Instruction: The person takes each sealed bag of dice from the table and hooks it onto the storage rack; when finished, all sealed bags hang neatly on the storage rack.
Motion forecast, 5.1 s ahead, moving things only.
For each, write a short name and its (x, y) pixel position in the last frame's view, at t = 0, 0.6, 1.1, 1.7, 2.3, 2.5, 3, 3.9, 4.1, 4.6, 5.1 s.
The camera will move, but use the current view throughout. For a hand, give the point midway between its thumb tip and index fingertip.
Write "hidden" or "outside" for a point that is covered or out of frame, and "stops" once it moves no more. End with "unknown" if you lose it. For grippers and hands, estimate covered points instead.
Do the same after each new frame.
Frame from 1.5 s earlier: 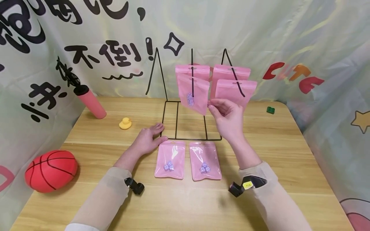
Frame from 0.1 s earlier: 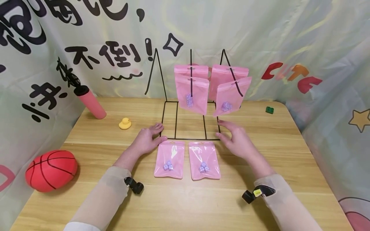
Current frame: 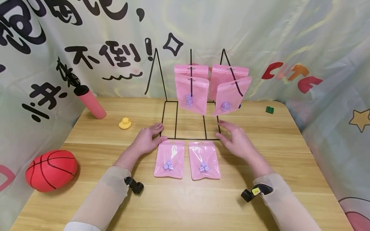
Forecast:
pink sealed bag of dice: (169, 160) (169, 160) (169, 160) (169, 160) (169, 160) (169, 160) (170, 160) (170, 155) (170, 154) (170, 149) (167, 142)

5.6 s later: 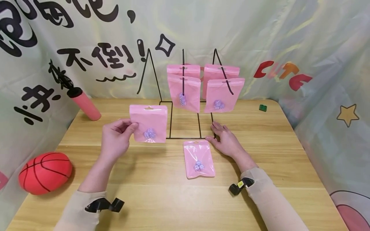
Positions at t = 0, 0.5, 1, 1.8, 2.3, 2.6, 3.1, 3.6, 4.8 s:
pink sealed bag of dice: (149, 124) (142, 112) (140, 114) (141, 109) (144, 99) (145, 92) (146, 87) stops
left hand: (139, 124) (132, 111) (130, 113) (131, 107) (135, 97) (137, 91) (139, 85) (138, 85) (152, 127)

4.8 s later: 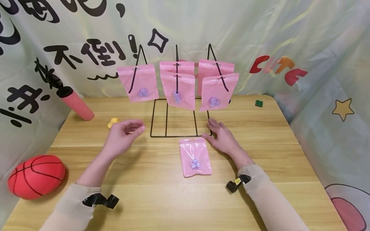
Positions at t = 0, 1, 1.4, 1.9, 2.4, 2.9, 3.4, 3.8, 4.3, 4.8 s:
pink sealed bag of dice: (195, 157) (195, 157) (195, 157) (198, 157) (198, 156) (196, 155) (189, 146) (179, 137) (157, 121) (140, 110)
left hand: (146, 126) (182, 154) (183, 155) (187, 153) (190, 152) (187, 151) (179, 143) (168, 134) (145, 118) (128, 108)

